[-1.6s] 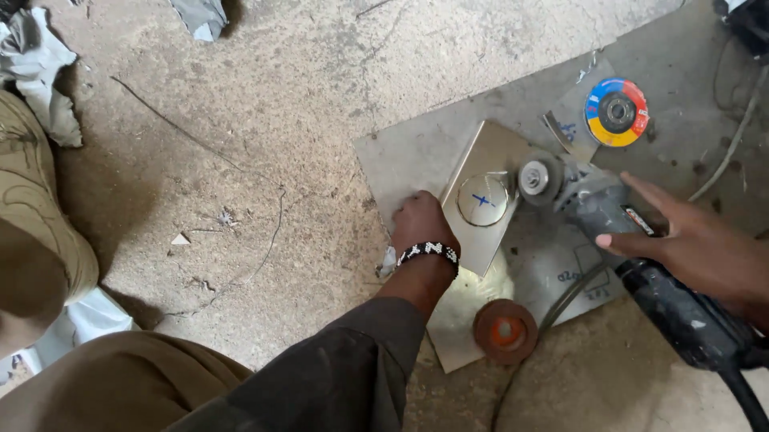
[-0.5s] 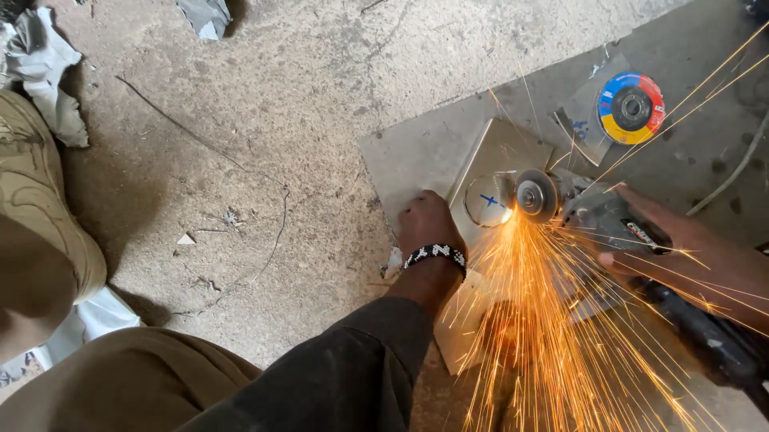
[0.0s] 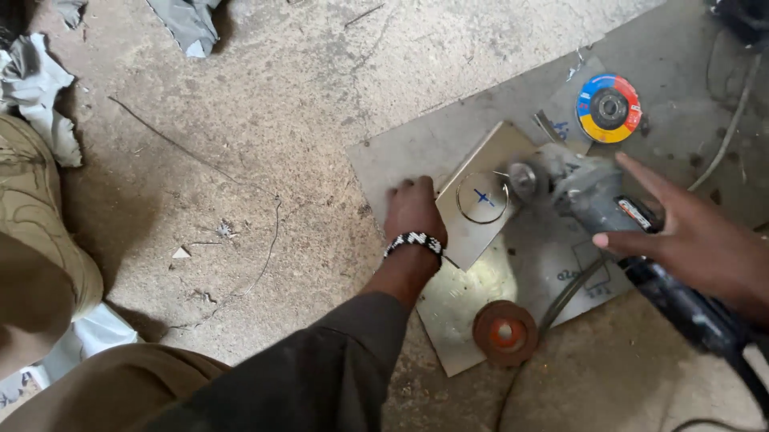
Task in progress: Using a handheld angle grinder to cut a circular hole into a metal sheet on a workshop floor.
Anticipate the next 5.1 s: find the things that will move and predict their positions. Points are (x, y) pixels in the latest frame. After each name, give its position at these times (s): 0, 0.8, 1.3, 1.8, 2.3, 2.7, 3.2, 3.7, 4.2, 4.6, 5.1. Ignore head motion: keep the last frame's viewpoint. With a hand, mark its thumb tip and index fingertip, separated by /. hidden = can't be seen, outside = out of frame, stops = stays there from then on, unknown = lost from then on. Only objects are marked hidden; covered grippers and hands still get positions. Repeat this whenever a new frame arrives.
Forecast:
black and grey angle grinder: (625, 238) (613, 259) (611, 255) (608, 252) (616, 240) (621, 229) (619, 207) (636, 226) (622, 257) (610, 263) (607, 258)
left hand: (423, 212)/(430, 202) (439, 214)/(433, 178) (441, 210)/(431, 179) (443, 207)/(434, 180) (441, 202)/(435, 182) (440, 200)/(435, 182) (443, 203)/(436, 181) stops
right hand: (606, 249)/(611, 160) (580, 246)/(601, 176) unknown

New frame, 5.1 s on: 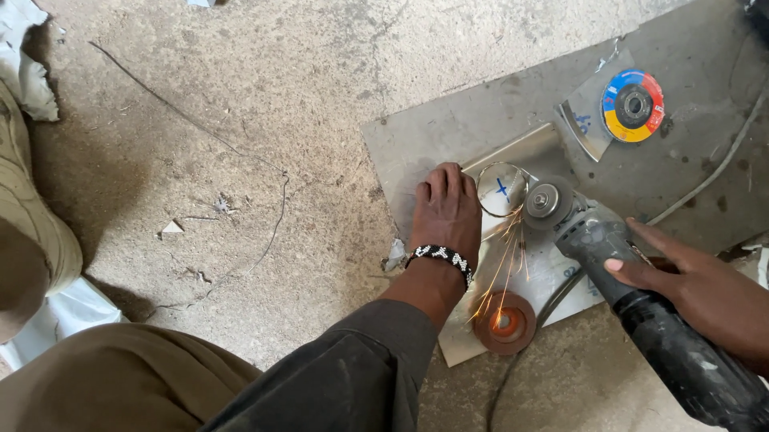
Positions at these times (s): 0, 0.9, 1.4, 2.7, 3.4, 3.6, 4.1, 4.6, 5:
black and grey angle grinder: (633, 288) (645, 250) (652, 234) (660, 265) (658, 251) (661, 247) (658, 221) (664, 261) (662, 259)
shiny rectangular metal piece with circular cut: (497, 191) (497, 194) (497, 196) (505, 206) (507, 210) (510, 211) (509, 213) (509, 209) (510, 206)
left hand: (461, 211)/(455, 183) (461, 210)/(457, 183) (460, 214)/(456, 185) (462, 197)/(468, 168) stops
right hand: (604, 268)/(627, 208) (628, 253)/(646, 189) (630, 244)/(639, 173) (639, 281)/(641, 198) (636, 278)/(639, 190) (632, 274)/(639, 183) (649, 259)/(622, 162) (648, 277)/(643, 190) (641, 276)/(644, 196)

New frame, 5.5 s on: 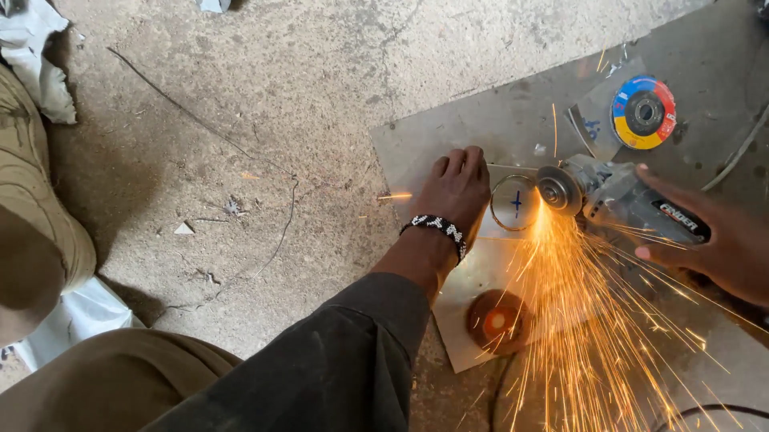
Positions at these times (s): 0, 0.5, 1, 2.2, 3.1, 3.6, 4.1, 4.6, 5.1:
black and grey angle grinder: (663, 230) (658, 203) (679, 255) (660, 210) (647, 251) (634, 248) (637, 227) (635, 202) (632, 188)
shiny rectangular metal piece with circular cut: (513, 203) (512, 207) (515, 202) (516, 203) (482, 189) stops
left hand: (468, 194)/(473, 168) (471, 193)/(474, 169) (465, 202)/(471, 168) (471, 200)/(475, 168) (442, 159)/(435, 134) (446, 163)/(432, 140) stops
right hand: (644, 259)/(642, 176) (647, 238)/(625, 157) (661, 269)/(662, 188) (651, 247)/(636, 161) (635, 249)/(632, 183) (616, 248)/(618, 185) (610, 240)/(621, 169) (618, 228)/(611, 151) (627, 218)/(602, 131)

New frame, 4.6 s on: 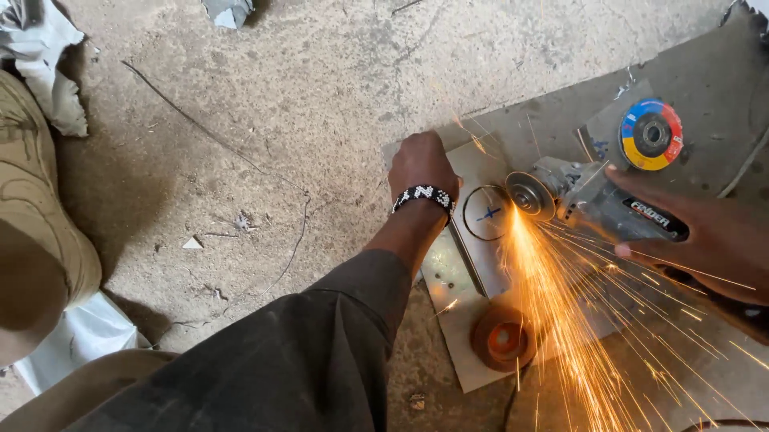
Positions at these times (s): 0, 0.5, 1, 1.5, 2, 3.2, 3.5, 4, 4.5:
black and grey angle grinder: (640, 230) (638, 216) (650, 273) (647, 251) (647, 213) (649, 298) (646, 296) (644, 256) (668, 291)
shiny rectangular metal piece with circular cut: (485, 214) (490, 212) (496, 210) (495, 209) (493, 210) (497, 218) (497, 219) (493, 227) (492, 215)
left hand: (452, 182)/(434, 162) (450, 184)/(432, 162) (455, 188)/(434, 168) (456, 187)/(437, 170) (457, 187)/(436, 171) (451, 180)/(448, 160) (448, 182)/(447, 164) (449, 185)/(450, 168) (459, 190)/(434, 161)
right hand: (622, 256)/(616, 178) (632, 247)/(607, 158) (632, 279)/(631, 213) (628, 268)/(631, 193) (628, 242)/(616, 161) (645, 283)/(644, 217) (630, 292)/(633, 230) (636, 279)/(619, 196) (643, 280)/(648, 193)

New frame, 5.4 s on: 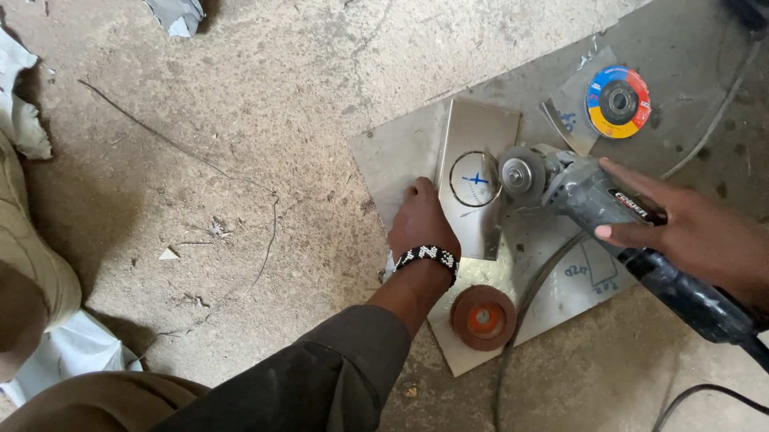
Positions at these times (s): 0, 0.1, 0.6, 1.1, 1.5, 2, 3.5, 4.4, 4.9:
black and grey angle grinder: (625, 228) (625, 226) (628, 212) (633, 186) (658, 242) (640, 240) (656, 274) (645, 248) (643, 259)
shiny rectangular metal piece with circular cut: (475, 179) (476, 178) (478, 178) (486, 188) (491, 183) (489, 181) (499, 192) (498, 193) (498, 199)
left hand: (429, 222)/(429, 201) (429, 224)/(428, 202) (433, 224)/(430, 200) (433, 226)/(428, 203) (441, 231)/(416, 211) (460, 232)/(431, 232) (454, 234)/(419, 217) stops
right hand: (597, 230)/(596, 146) (597, 230)/(596, 147) (609, 227)/(609, 150) (621, 212)/(606, 136) (623, 234)/(622, 145) (606, 236)/(610, 151) (634, 262)/(637, 181) (621, 256)/(635, 185) (631, 270)/(627, 183)

